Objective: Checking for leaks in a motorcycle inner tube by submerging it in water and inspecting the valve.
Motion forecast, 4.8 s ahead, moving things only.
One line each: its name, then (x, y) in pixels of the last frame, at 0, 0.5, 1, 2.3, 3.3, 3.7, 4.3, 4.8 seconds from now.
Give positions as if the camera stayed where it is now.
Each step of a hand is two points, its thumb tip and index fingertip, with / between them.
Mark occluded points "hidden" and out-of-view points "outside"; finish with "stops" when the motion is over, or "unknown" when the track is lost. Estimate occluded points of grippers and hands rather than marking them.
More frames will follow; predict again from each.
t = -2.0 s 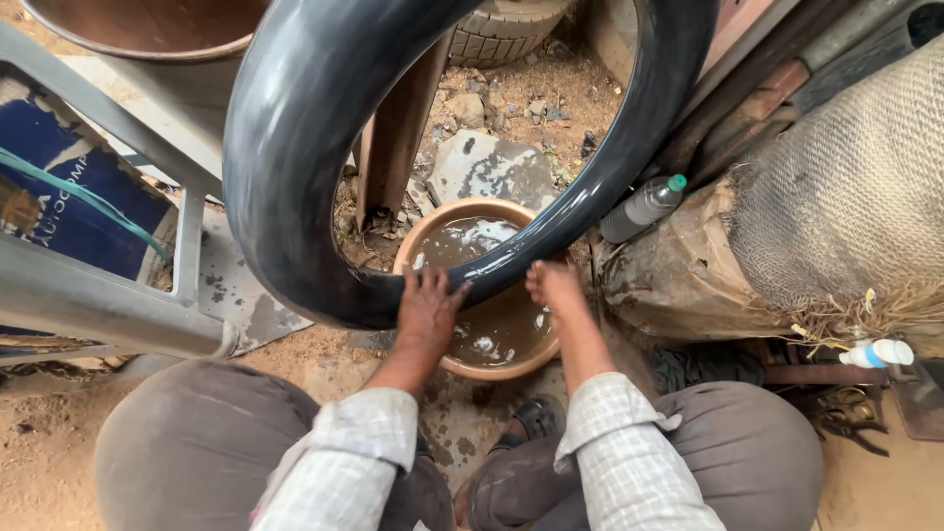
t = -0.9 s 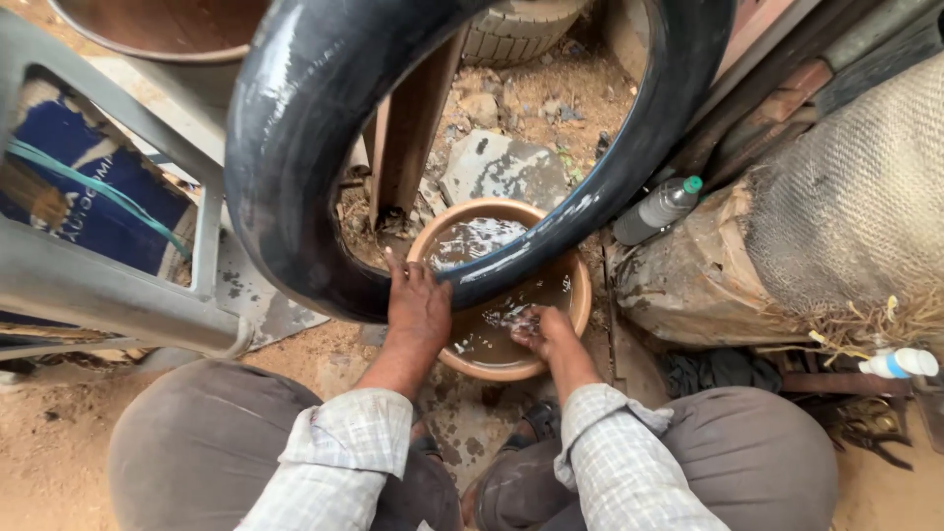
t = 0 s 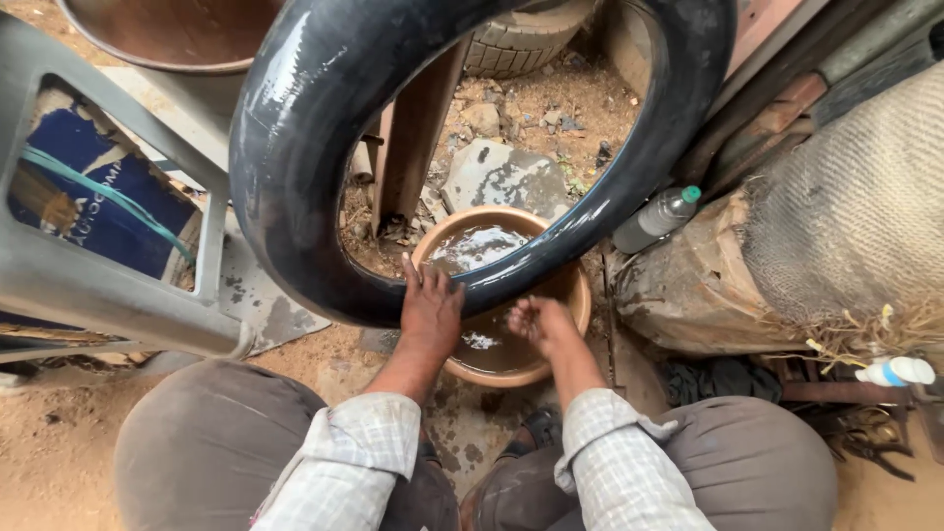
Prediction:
left hand: (451, 317)/(454, 288) (450, 305)/(468, 285) (459, 311)/(483, 279) (458, 315)/(469, 279) (467, 316)/(489, 282) (446, 304)/(453, 282) (455, 315)/(476, 271) (454, 311)/(452, 274)
right hand: (535, 297)/(524, 301) (552, 281)/(548, 282) (531, 252)/(519, 263) (532, 311)/(528, 310) (534, 277)/(523, 285) (545, 275)/(536, 282) (521, 252)/(510, 257) (542, 310)/(533, 308)

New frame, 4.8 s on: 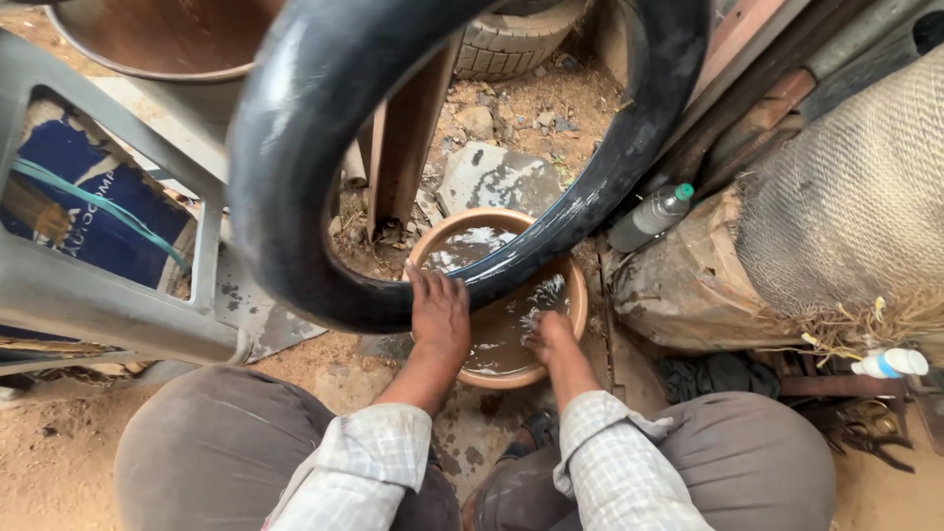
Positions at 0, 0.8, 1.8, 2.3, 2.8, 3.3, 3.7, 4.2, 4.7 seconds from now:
black motorcycle inner tube: (499, 273) (497, 279) (498, 293) (489, 300) (508, 293) (495, 292) (506, 287) (496, 292) (515, 282)
left hand: (456, 317)/(453, 281) (444, 314)/(438, 286) (444, 311)/(453, 283) (443, 307)/(433, 289) (464, 325)/(483, 287) (430, 307)/(410, 288) (463, 328)/(487, 285) (444, 306)/(433, 287) (475, 285)/(473, 289)
right hand: (544, 315)/(535, 313) (546, 315)/(538, 312) (543, 320)/(539, 316) (518, 266)/(509, 276) (539, 318)/(532, 319) (551, 265)/(541, 264) (543, 328)/(533, 325) (534, 243)/(523, 254) (544, 273)/(544, 263)

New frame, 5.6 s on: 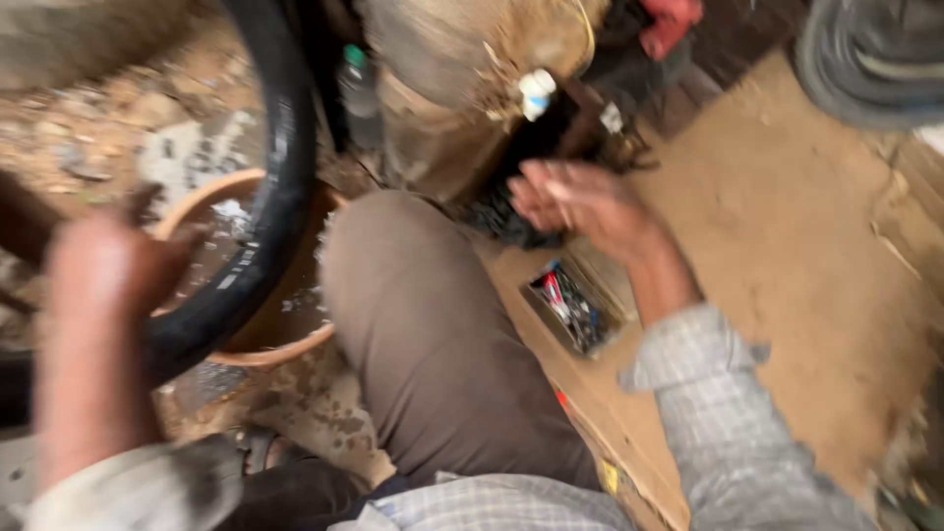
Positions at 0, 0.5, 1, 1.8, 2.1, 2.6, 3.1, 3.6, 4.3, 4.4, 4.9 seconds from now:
black motorcycle inner tube: (243, 280) (241, 272) (239, 268) (264, 279) (262, 267) (286, 210) (292, 272) (304, 271) (304, 253) (305, 247) (331, 256)
small white chalk-like piece: hidden hidden hidden hidden hidden (564, 190) (288, 235) (307, 251) (268, 197) (248, 184) (634, 202)
right hand: (552, 189)/(526, 182) (631, 394)/(634, 399) (576, 297)/(580, 291) (568, 294)/(570, 292) (575, 302)/(575, 302) (570, 194)/(568, 189) (289, 234)/(283, 232) (303, 251)/(301, 248) (267, 199)/(262, 195) (248, 186)/(242, 181) (624, 203)/(619, 194)

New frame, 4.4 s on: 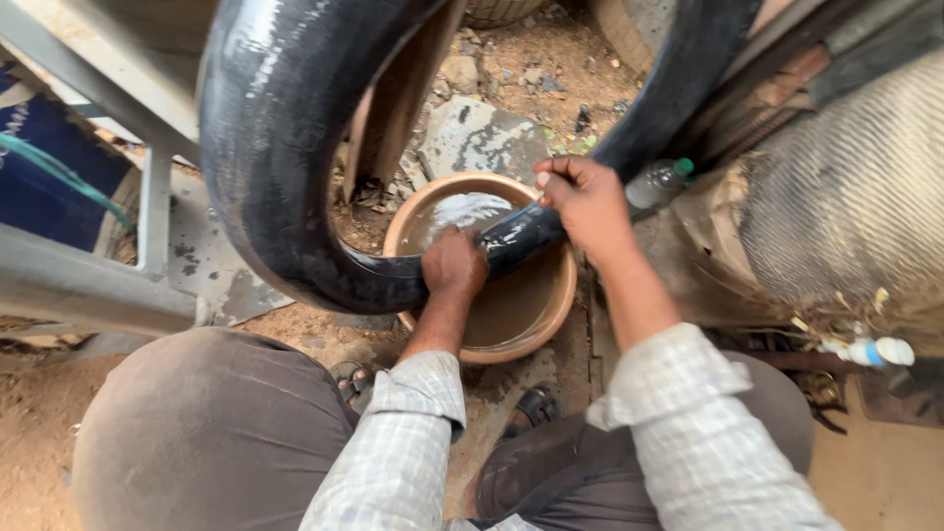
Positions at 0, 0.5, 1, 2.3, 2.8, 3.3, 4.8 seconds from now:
black motorcycle inner tube: (510, 240) (509, 256) (472, 227) (487, 209) (505, 192) (574, 197) (662, 265)
small white chalk-like piece: (543, 178) (843, 444) (651, 481) hidden hidden hidden hidden
left hand: (481, 250)/(480, 235) (453, 263)/(450, 256) (435, 240)/(421, 212) (437, 227)/(423, 206) (435, 223)/(425, 204) (535, 198)/(519, 204) (740, 424)/(739, 421)
right hand: (544, 181)/(539, 172) (834, 438)/(829, 424) (649, 484)/(648, 478) (667, 489)/(672, 485) (639, 493)/(646, 462) (655, 493)/(654, 485) (655, 490)/(667, 469)

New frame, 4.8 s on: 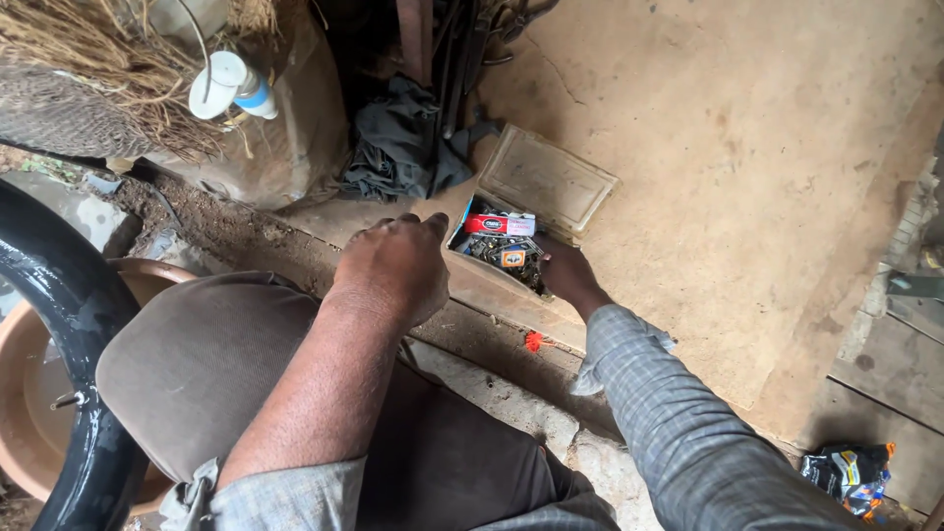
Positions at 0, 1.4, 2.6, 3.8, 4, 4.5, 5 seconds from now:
black motorcycle inner tube: (86, 339) (86, 339) (180, 395) (192, 400) (190, 402) (185, 401) (184, 396)
left hand: (414, 251)/(432, 226) (411, 237)/(419, 230) (186, 446)/(158, 435) (186, 450)/(160, 439) stops
right hand: (545, 261)/(533, 236) (504, 253)/(502, 250) (143, 394)/(135, 386) (154, 409)/(143, 406) (150, 412)/(141, 404) (136, 400)/(122, 402) (129, 390)/(119, 391)

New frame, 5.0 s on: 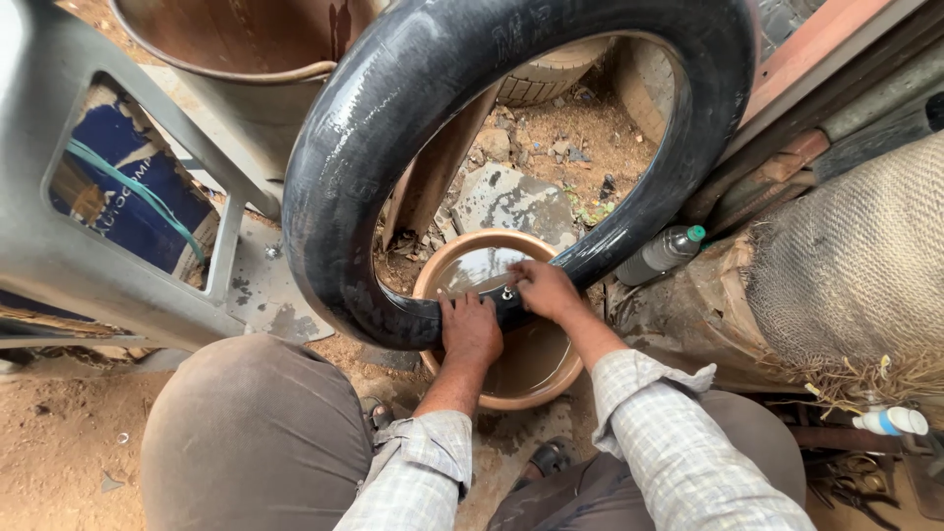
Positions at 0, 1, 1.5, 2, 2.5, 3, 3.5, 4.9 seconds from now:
right hand: (522, 279)/(512, 269) (523, 295)/(521, 285) (500, 285)/(517, 283) (509, 290)/(517, 280) (527, 291)/(508, 280) (512, 289)/(518, 285) (504, 300)/(522, 286) (508, 296)/(507, 280)

